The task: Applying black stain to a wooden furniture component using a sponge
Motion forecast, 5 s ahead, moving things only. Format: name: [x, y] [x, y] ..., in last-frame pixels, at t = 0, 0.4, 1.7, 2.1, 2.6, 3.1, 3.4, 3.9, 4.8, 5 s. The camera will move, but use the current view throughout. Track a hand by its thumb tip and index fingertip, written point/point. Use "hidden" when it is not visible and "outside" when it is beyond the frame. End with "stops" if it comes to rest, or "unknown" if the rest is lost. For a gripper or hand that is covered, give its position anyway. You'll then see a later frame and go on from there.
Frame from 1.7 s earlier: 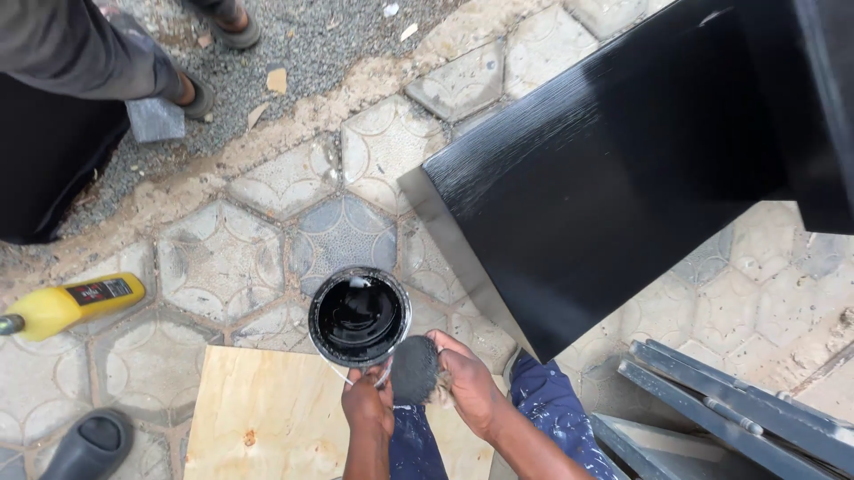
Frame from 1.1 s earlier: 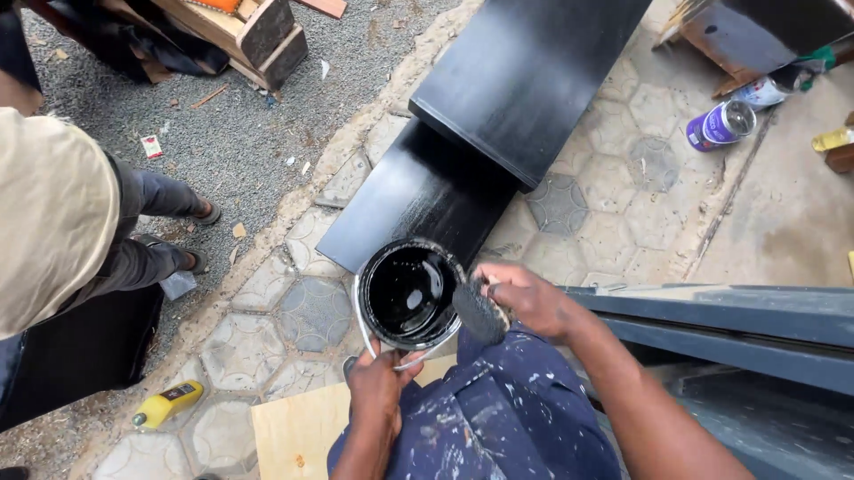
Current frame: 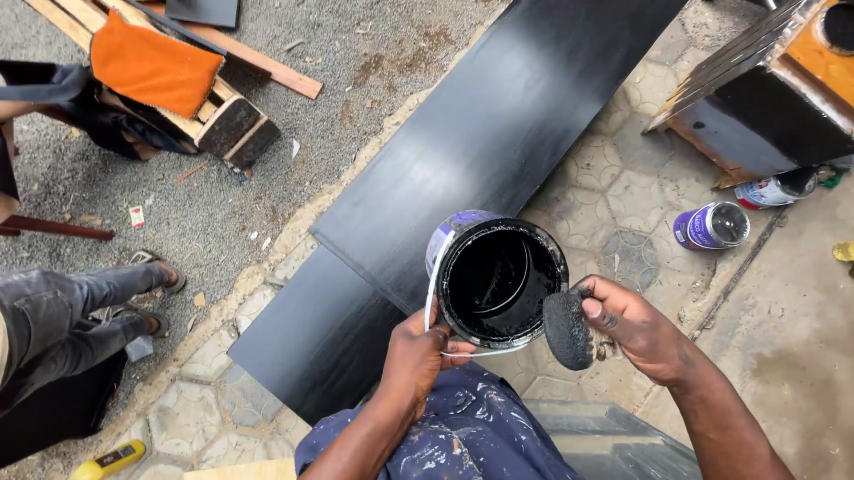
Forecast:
purple bucket of black stain: [496, 279] [500, 292] [690, 108] [770, 136] outside outside outside outside outside outside
black-stained round sponge: [570, 329] [591, 343] [763, 121] [804, 147] [823, 163] [830, 171] outside outside outside [837, 55]
left hand: [446, 334]/[457, 300] [449, 346]/[463, 308] [655, 133]/[637, 121] [741, 161]/[721, 146] [846, 181]/[823, 164] outside outside outside [853, 54]/[817, 49] [845, 24]/[811, 23]
right hand: [582, 303]/[574, 313] [606, 348]/[598, 317] [784, 102]/[769, 101] [818, 139]/[803, 130] [843, 159]/[833, 158] [849, 163]/[843, 167] outside outside outside outside/[828, 42]

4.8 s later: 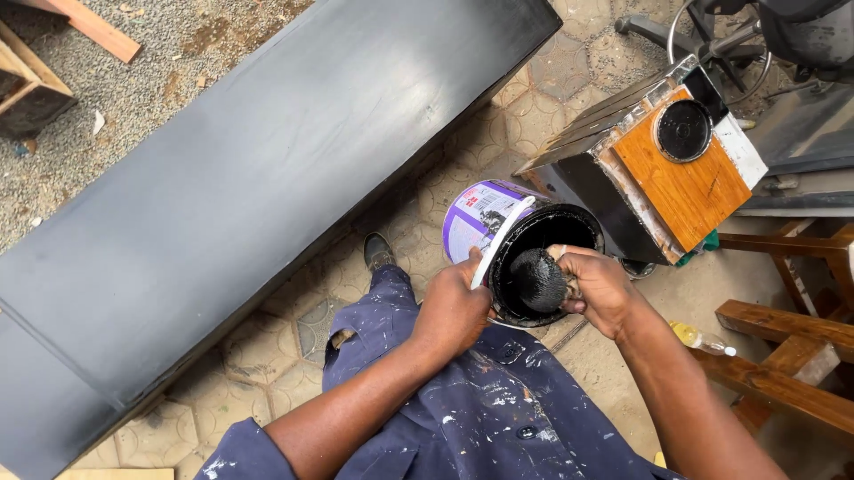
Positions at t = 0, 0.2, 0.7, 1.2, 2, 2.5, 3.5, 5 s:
purple bucket of black stain: [523, 251] [525, 212] [550, 163] [539, 127] [497, 157] [482, 161] [478, 116] [478, 116]
black-stained round sponge: [540, 281] [530, 245] [553, 198] [554, 154] [497, 178] [503, 153] [505, 65] [554, 13]
left hand: [477, 289]/[477, 252] [480, 247]/[482, 214] [516, 197]/[509, 173] [517, 170]/[512, 147] [483, 185]/[481, 176] [472, 187]/[465, 181] [457, 117]/[463, 117] [454, 78]/[457, 79]
right hand: [556, 276]/[546, 266] [546, 246]/[537, 219] [564, 191]/[551, 184] [554, 142]/[548, 147] [503, 175]/[500, 175] [506, 152]/[504, 152] [514, 53]/[510, 59] [568, 11]/[563, 6]

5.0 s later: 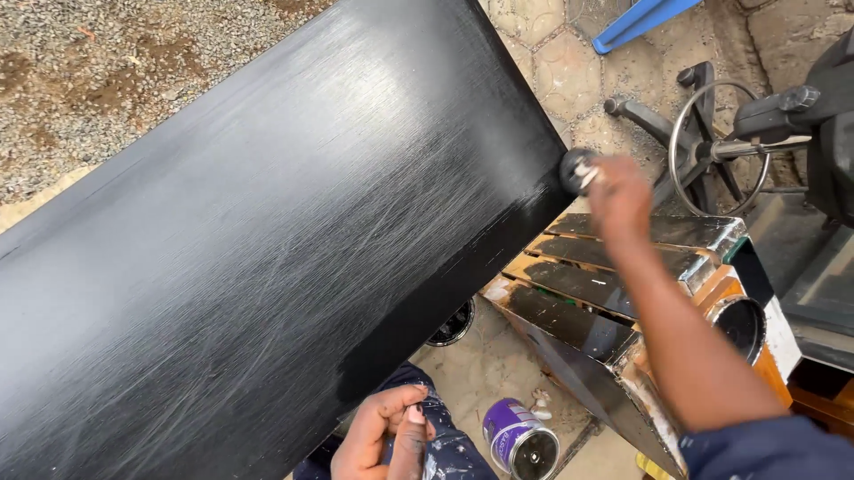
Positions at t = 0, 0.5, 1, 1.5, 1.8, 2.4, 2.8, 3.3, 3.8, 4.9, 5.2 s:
black-stained round sponge: [578, 172] [346, 358] [558, 155] [456, 232] [588, 108] [520, 122] [310, 260] [573, 42] [318, 214] [459, 377] [484, 355]
left hand: [419, 401]/[425, 391] [404, 410]/[414, 395] [446, 402]/[461, 389] [445, 402]/[456, 385] [476, 366]/[491, 355] [436, 342]/[453, 332] [410, 338]/[431, 321] [422, 285]/[444, 283] [384, 281]/[406, 274] outside [454, 436]/[464, 429]
right hand: [603, 179]/[593, 164] [353, 377]/[361, 400] [571, 150]/[577, 151] [474, 242]/[466, 244] [590, 105]/[602, 91] [540, 113]/[527, 113] [316, 268]/[308, 264] [577, 36]/[591, 18] [335, 225]/[330, 224] [457, 367]/[444, 355] [484, 346]/[485, 340]

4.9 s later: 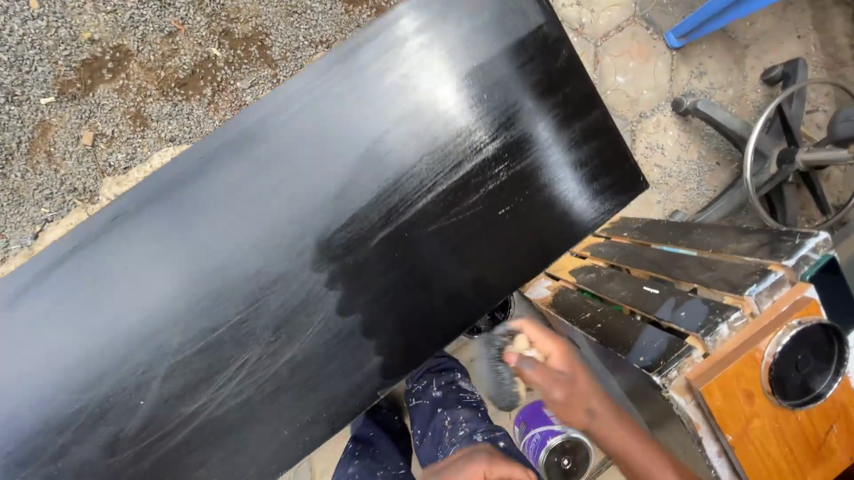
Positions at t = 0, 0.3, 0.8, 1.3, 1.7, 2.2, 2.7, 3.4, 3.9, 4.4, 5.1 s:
black-stained round sponge: [504, 365] [525, 352] [508, 337] [495, 326] [487, 318] [492, 317] [497, 329] [540, 363] [490, 137] [406, 114] outside
left hand: outside/[538, 474] [492, 425]/[502, 420] [491, 366]/[481, 345] [488, 368]/[480, 349] [484, 369]/[477, 354] [479, 371]/[474, 358] [471, 387]/[467, 370] [437, 428]/[439, 394] [422, 334]/[427, 311] [345, 256]/[357, 237] [316, 245]/[328, 231]
right hand: [503, 355]/[490, 343] [527, 343]/[527, 338] [479, 303]/[481, 310] [471, 298]/[471, 304] [484, 307]/[484, 312] [481, 300]/[481, 303] [493, 312]/[490, 316] [556, 359]/[542, 335] [501, 143]/[498, 122] [419, 101]/[423, 91] outside

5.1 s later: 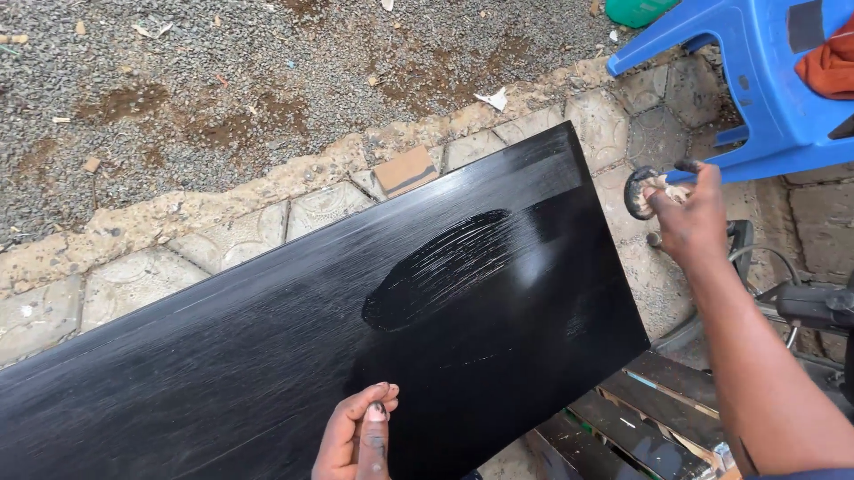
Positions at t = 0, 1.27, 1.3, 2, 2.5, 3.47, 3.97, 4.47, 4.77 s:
black-stained round sponge: [646, 192] [501, 214] [542, 193] [579, 150] [249, 288] [308, 253] outside outside [526, 468]
left hand: [374, 403]/[385, 386] [321, 391]/[334, 372] [325, 388]/[338, 368] [338, 363]/[345, 345] [320, 378]/[332, 359] outside/[187, 474] outside unknown
right hand: [639, 191]/[657, 176] [509, 225]/[509, 230] [552, 198]/[547, 202] [582, 156]/[579, 151] [272, 292]/[279, 290] [314, 240]/[335, 238] outside outside [529, 466]/[525, 459]

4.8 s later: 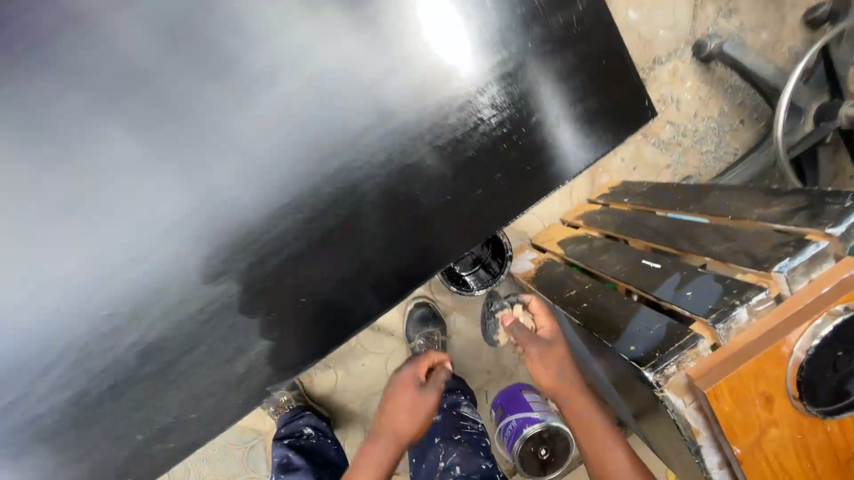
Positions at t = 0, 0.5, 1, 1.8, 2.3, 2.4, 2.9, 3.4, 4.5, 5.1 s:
purple bucket of black stain: [476, 264] [476, 264] [471, 258] [326, 401] [309, 415] stops
black-stained round sponge: [502, 317] [496, 279] [504, 288] [340, 465] [319, 469] [321, 452] [312, 404] [316, 398] [305, 439] [310, 449]
left hand: [444, 366]/[453, 365] [432, 243]/[428, 240] [445, 295]/[441, 281] [313, 459]/[307, 435] outside outside outside/[286, 467] outside/[272, 472] outside/[257, 479] outside
right hand: [503, 314]/[501, 308] [497, 276]/[501, 270] [513, 292]/[511, 289] [349, 459]/[344, 442] [318, 463]/[326, 461] [316, 454]/[333, 429] [313, 412]/[318, 392] [318, 407]/[321, 390] [301, 425]/[304, 429] [303, 436]/[304, 443]

